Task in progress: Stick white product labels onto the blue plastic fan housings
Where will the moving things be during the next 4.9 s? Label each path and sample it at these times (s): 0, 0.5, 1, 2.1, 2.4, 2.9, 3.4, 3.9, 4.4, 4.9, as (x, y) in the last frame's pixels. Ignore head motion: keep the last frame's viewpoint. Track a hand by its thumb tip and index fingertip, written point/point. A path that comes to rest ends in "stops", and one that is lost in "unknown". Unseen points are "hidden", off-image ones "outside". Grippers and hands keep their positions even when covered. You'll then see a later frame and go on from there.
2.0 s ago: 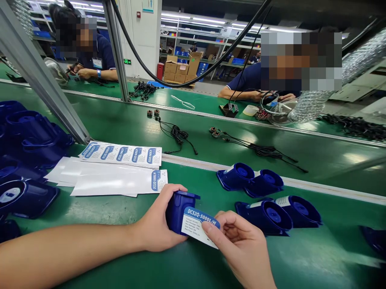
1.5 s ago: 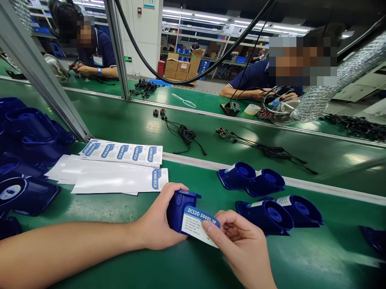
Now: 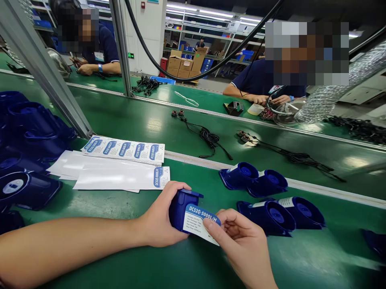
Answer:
blue plastic fan housing: (184, 210) (184, 210) (184, 211) (188, 217) (189, 219) (189, 220) (196, 201) (192, 203) (189, 207) (189, 210)
white and blue product label: (202, 224) (202, 224) (202, 223) (201, 226) (201, 227) (198, 228) (204, 202) (198, 205) (194, 208) (194, 212)
left hand: (189, 233)/(191, 191) (188, 233)/(191, 191) (189, 233)/(191, 192) (186, 235)/(198, 203) (185, 235)/(198, 203) (193, 238)/(196, 200) (192, 221)/(184, 181) (187, 218)/(192, 188) (192, 222)/(188, 196) (193, 226)/(185, 203)
right hand: (205, 217)/(214, 230) (205, 217)/(214, 230) (205, 217)/(214, 230) (185, 226)/(196, 196) (183, 232)/(198, 199) (199, 213)/(201, 198) (194, 219)/(198, 192) (192, 220)/(195, 191) (190, 222)/(192, 190) (192, 227)/(192, 193)

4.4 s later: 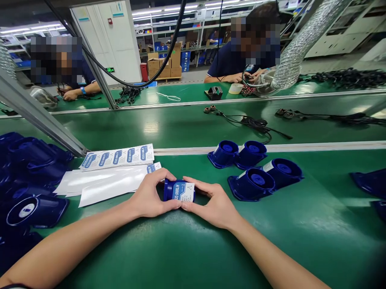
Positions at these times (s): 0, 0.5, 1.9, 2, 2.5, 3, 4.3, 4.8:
blue plastic fan housing: (179, 192) (179, 194) (176, 196) (175, 194) (177, 196) (176, 196) (178, 199) (178, 202)
white and blue product label: (183, 192) (183, 195) (181, 197) (181, 196) (182, 197) (182, 198) (180, 202) (179, 207)
left hand: (182, 203)/(175, 183) (182, 206)/(174, 189) (174, 208)/(175, 188) (177, 207)/(175, 187) (183, 208)/(179, 192) (182, 206)/(177, 192) (174, 179)/(175, 189) (172, 181)/(176, 190)
right hand: (182, 204)/(181, 178) (183, 207)/(181, 180) (181, 215)/(178, 184) (181, 212)/(178, 181) (183, 206)/(180, 184) (184, 205)/(180, 184) (173, 215)/(183, 198) (174, 203)/(185, 196)

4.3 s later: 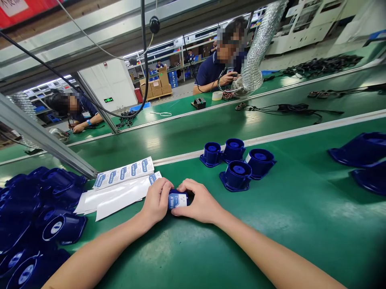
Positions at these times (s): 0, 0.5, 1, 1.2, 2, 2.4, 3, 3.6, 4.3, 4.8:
blue plastic fan housing: (177, 199) (172, 200) (170, 201) (169, 203) (169, 203) (168, 204) (182, 187) (210, 191) stops
white and blue product label: (178, 201) (176, 204) (174, 204) (177, 205) (182, 208) (179, 206) (182, 181) hidden hidden hidden
white and blue product label: (154, 177) (154, 177) (154, 177) (154, 177) (154, 177) (154, 177) (154, 177) (155, 183) (154, 183) (184, 190)
white label backing sheet: (127, 198) (127, 198) (127, 198) (127, 198) (127, 198) (127, 198) (127, 198) (124, 197) (148, 184) hidden
left hand: (169, 182)/(173, 191) (167, 183)/(173, 191) (164, 185)/(171, 185) (164, 189)/(171, 183) (189, 226)/(173, 185) (184, 223)/(172, 183) (180, 192)/(179, 180) (141, 197)/(141, 182) (142, 192)/(147, 181) unknown
right hand: (174, 213)/(180, 197) (172, 201)/(181, 195) (173, 211)/(168, 192) (170, 212)/(169, 199) (177, 199)/(181, 193) (183, 206)/(178, 192) (192, 190)/(185, 168) (160, 185)/(153, 180) (152, 184)/(152, 175) (191, 196)/(191, 186)

